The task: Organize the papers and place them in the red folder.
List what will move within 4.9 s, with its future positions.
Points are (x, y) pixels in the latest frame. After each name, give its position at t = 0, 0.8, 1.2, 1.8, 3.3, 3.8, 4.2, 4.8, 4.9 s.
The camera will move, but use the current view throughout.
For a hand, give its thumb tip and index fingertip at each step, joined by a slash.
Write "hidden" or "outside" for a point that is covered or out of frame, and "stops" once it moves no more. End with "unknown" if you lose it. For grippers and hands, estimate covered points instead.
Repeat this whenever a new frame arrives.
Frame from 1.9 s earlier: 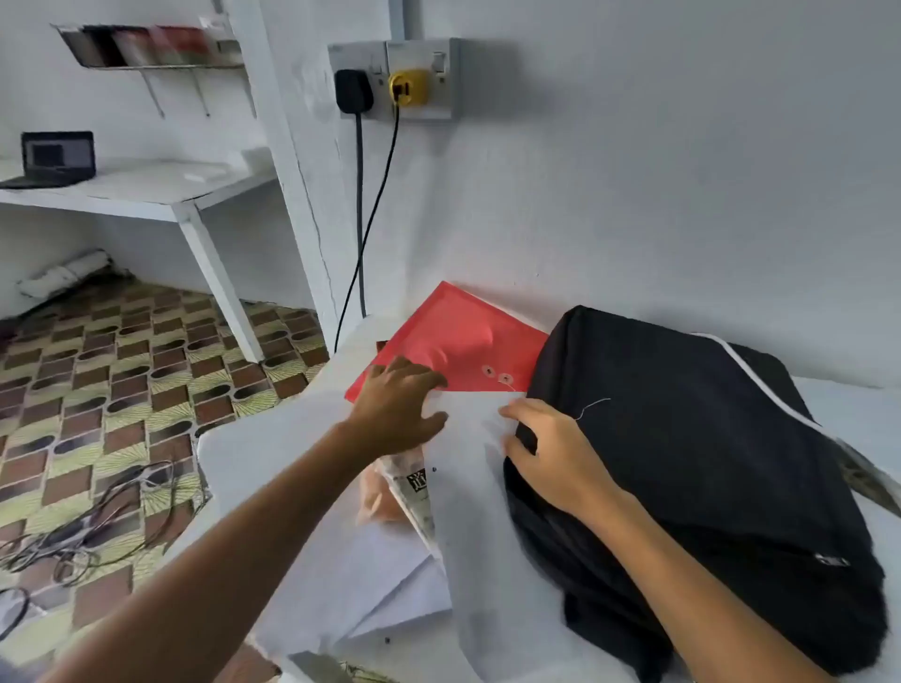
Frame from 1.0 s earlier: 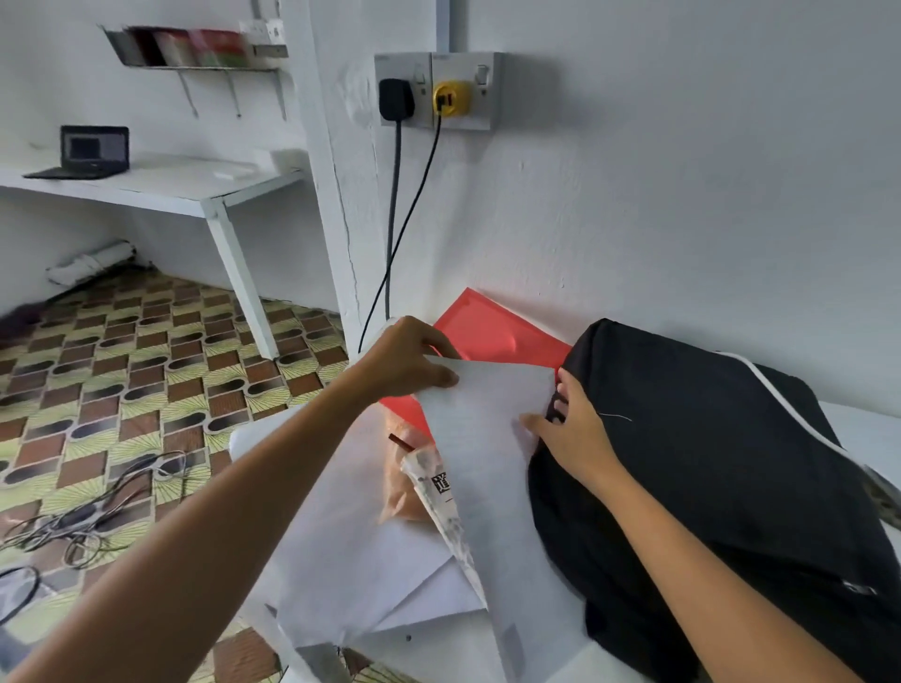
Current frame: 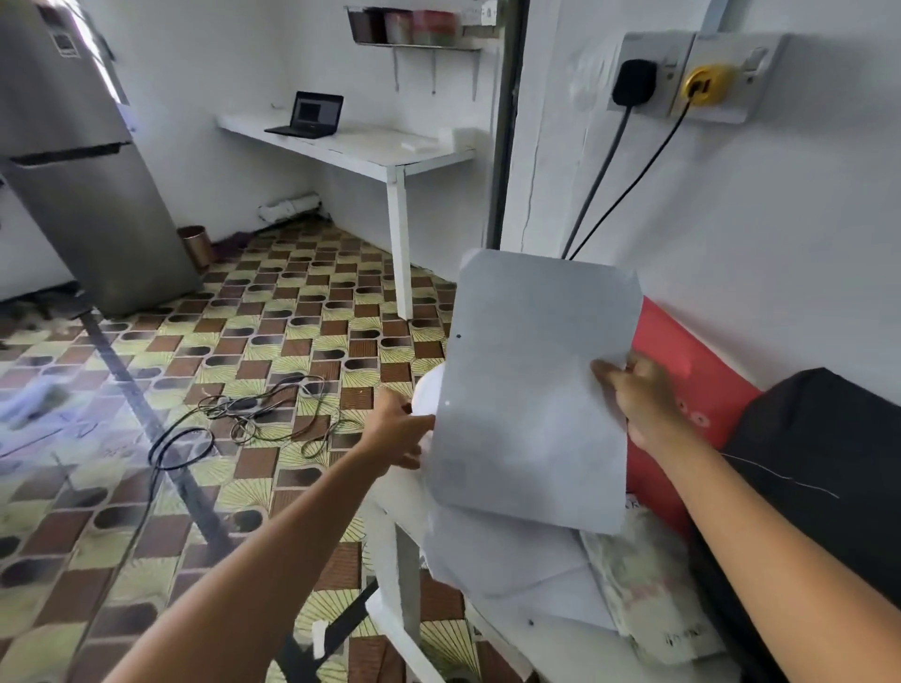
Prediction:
white paper sheets (stack): (535, 391) (570, 390) (474, 453) (433, 495) (507, 299) (847, 437) outside outside outside
white paper sheet: (486, 542) (482, 473) (371, 440) hidden hidden hidden hidden hidden hidden
left hand: (444, 423)/(410, 407) (465, 443)/(456, 425) (419, 406)/(412, 409) (402, 439)/(403, 426) (466, 266)/(475, 245) (809, 335)/(817, 327) outside outside outside
right hand: (591, 363)/(590, 359) (590, 369)/(587, 367) (524, 400)/(531, 411) (453, 415)/(445, 417) (660, 295)/(617, 301) outside outside outside outside

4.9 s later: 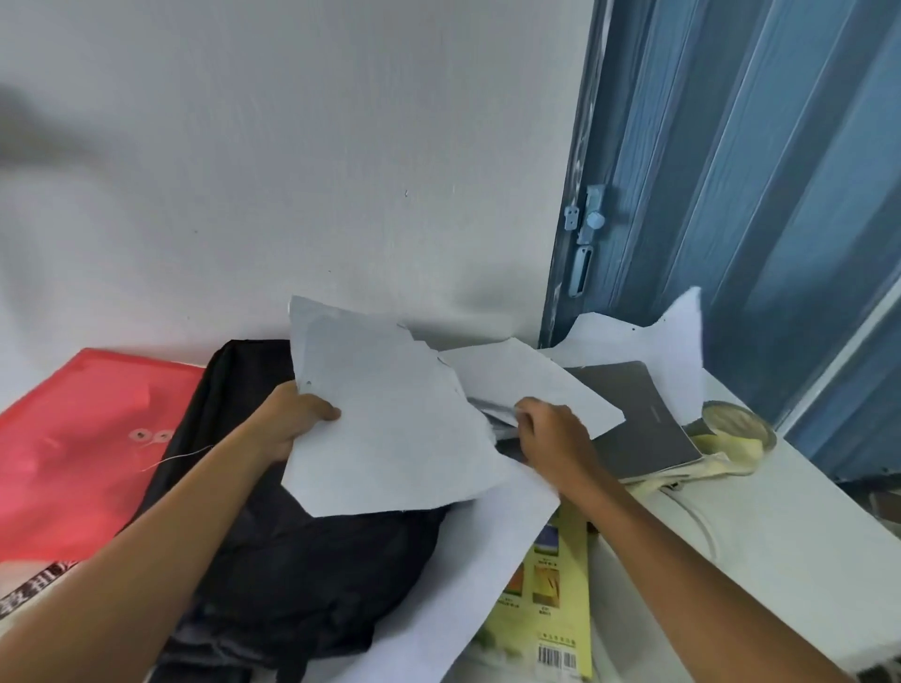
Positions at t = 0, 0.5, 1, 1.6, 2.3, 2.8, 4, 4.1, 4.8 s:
white paper sheets (stack): (387, 420) (398, 433) (395, 452) (368, 420) (363, 426) (357, 450) (329, 489) (311, 493) (398, 421)
white paper sheet: (532, 387) (477, 388) (412, 426) hidden hidden hidden hidden hidden hidden
white paper sheet: (458, 584) (458, 584) (458, 584) (464, 578) (480, 514) (554, 419) (474, 391) (440, 423) (400, 417)
left hand: (337, 420)/(345, 401) (366, 414)/(373, 398) (369, 407)/(366, 411) (328, 396)/(326, 388) (322, 403)/(318, 393) (329, 414)/(331, 405) (339, 382)/(351, 403) (315, 362)/(350, 393) (376, 382)/(384, 366)
right hand: (526, 411)/(527, 425) (460, 391)/(457, 403) (351, 473)/(346, 476) (500, 470)/(516, 466) (510, 417)/(507, 407) (589, 293)/(576, 279) (513, 267)/(503, 249) (475, 306)/(467, 291) (469, 303)/(470, 303)

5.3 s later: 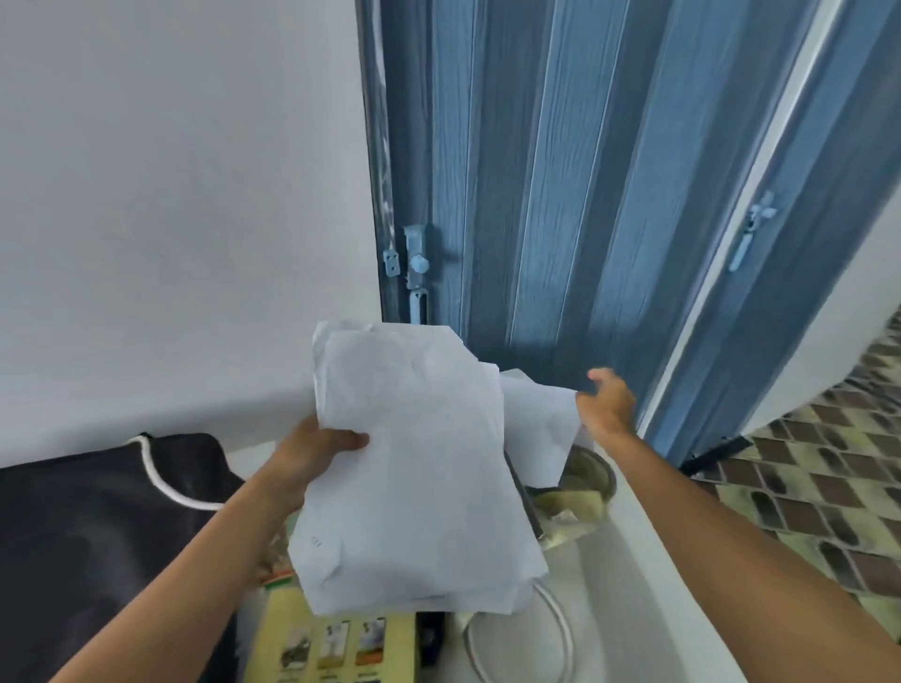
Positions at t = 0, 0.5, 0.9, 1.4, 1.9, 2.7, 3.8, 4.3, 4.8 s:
white paper sheets (stack): (415, 472) (455, 471) (469, 468) (474, 471) (473, 467) (375, 383) (267, 540) (285, 512) (289, 470)
white paper sheet: (538, 423) (535, 370) (523, 299) (559, 339) (463, 450) hidden hidden hidden hidden
left hand: (373, 445)/(375, 423) (418, 448)/(409, 437) (419, 449)/(413, 439) (421, 451)/(417, 440) (438, 446)/(419, 434) (323, 383)/(322, 381) (161, 544)/(169, 512) (170, 498)/(167, 448) (218, 517)/(220, 510)
right hand: (581, 397)/(588, 380) (583, 330)/(586, 333) (576, 276)/(569, 270) (629, 330)/(632, 321) (540, 421)/(541, 421) (432, 352)/(436, 342) (366, 516)/(361, 520) (392, 465)/(395, 440) (374, 479)/(396, 505)

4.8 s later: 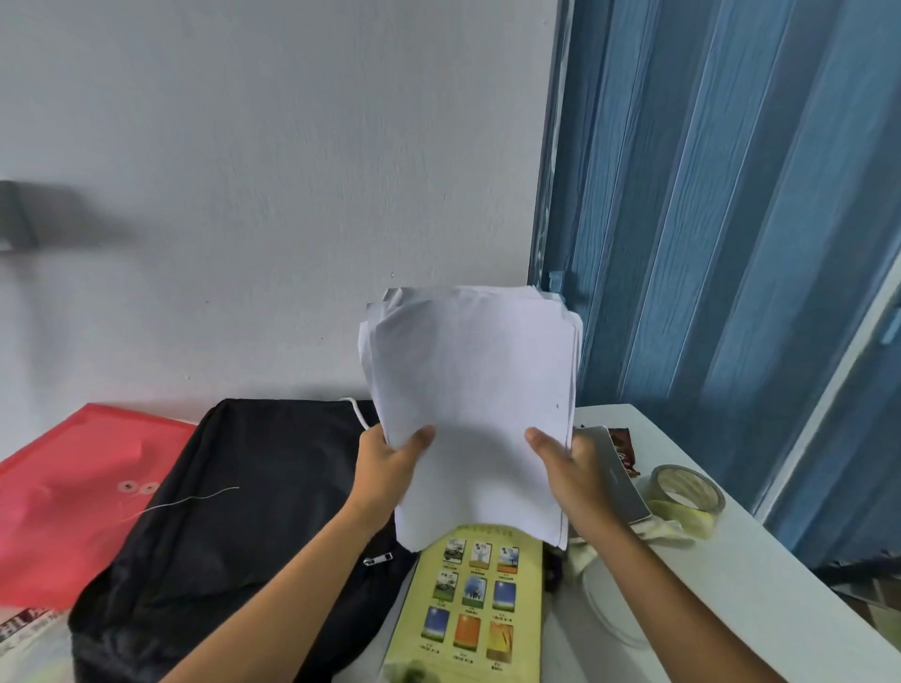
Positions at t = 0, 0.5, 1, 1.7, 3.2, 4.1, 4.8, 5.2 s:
white paper sheets (stack): (474, 411) (487, 424) (492, 424) (490, 436) (245, 431) (247, 368) (367, 351) (361, 376)
red string-tie folder: (73, 500) (73, 500) (73, 500) (73, 500) (73, 500) (68, 432) (235, 516) (220, 518)
left hand: (431, 430)/(430, 428) (453, 482)/(446, 468) (434, 487)/(441, 479) (429, 412)/(429, 400) (177, 452)/(176, 445) outside (142, 489)/(138, 441) (275, 510)/(248, 486)
right hand: (529, 428)/(541, 451) (528, 472)/(532, 501) (522, 477)/(537, 498) (539, 411)/(542, 408) (304, 424)/(297, 416) (250, 405)/(258, 389) (363, 390)/(383, 382) (364, 415)/(372, 410)

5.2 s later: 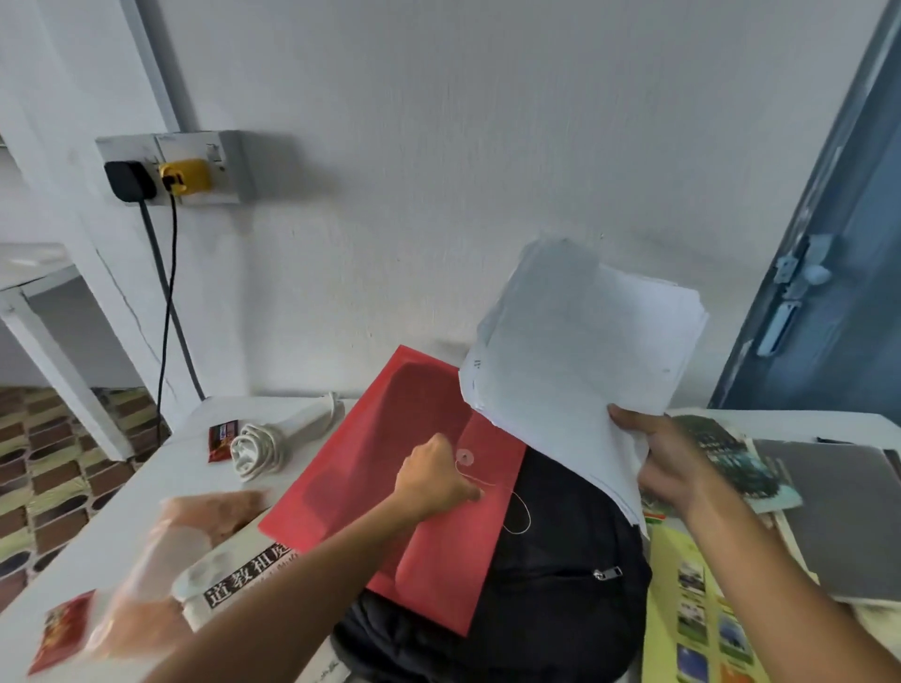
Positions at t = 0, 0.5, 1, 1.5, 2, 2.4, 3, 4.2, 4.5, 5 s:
white paper sheets (stack): (584, 359) (540, 403) (588, 427) (671, 492) (568, 464) (540, 483) (489, 466) hidden hidden hidden
red string-tie folder: (401, 479) (397, 482) (394, 469) (416, 481) (415, 471) (423, 469) (439, 468) (458, 432) (468, 411) (491, 463)
left hand: (484, 493)/(452, 462) (510, 544)/(499, 502) (475, 521)/(478, 486) (540, 575)/(470, 446) (474, 536)/(494, 480) (472, 502)/(490, 446) (488, 505)/(499, 438) (381, 425)/(369, 410) (410, 437)/(405, 421) (371, 467)/(384, 455)
right hand: (600, 409)/(586, 397) (558, 437)/(553, 419) (637, 469)/(612, 446) (723, 461)/(700, 439) (627, 459)/(616, 443) (573, 466)/(574, 451) (522, 471)/(504, 455) (626, 425)/(617, 423) (606, 412)/(624, 403) (605, 489)/(608, 437)

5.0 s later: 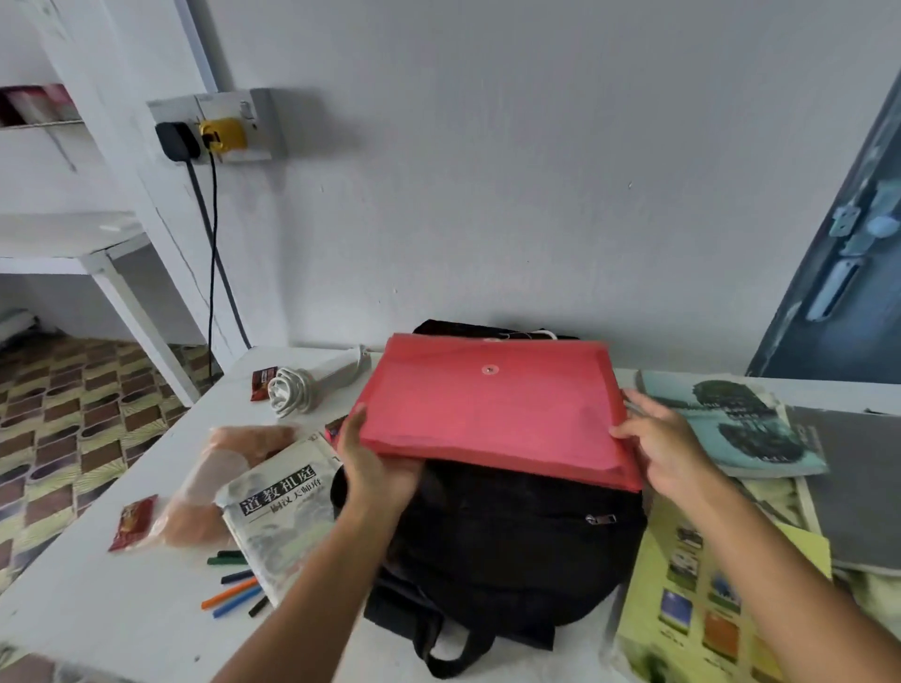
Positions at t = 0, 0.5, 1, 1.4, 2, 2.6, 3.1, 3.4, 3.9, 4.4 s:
red string-tie folder: (496, 408) (510, 453) (493, 468) (486, 470) (502, 478) (493, 479) stops
left hand: (382, 404)/(394, 394) (438, 398)/(443, 380) (479, 387)/(484, 375) (472, 380)/(484, 365) (468, 392)/(476, 377) (477, 395)/(478, 380) (489, 401)/(479, 380) (489, 404)/(477, 382) (488, 406)/(476, 384) (481, 401)/(478, 386)
right hand: (609, 440)/(620, 392) (608, 402)/(591, 366) (506, 355)/(513, 367) (495, 351)/(500, 354) (665, 404)/(697, 367) (511, 413)/(511, 411) (520, 428)/(507, 431) (525, 451)/(516, 466) (494, 452)/(491, 453) (473, 428)/(468, 436)

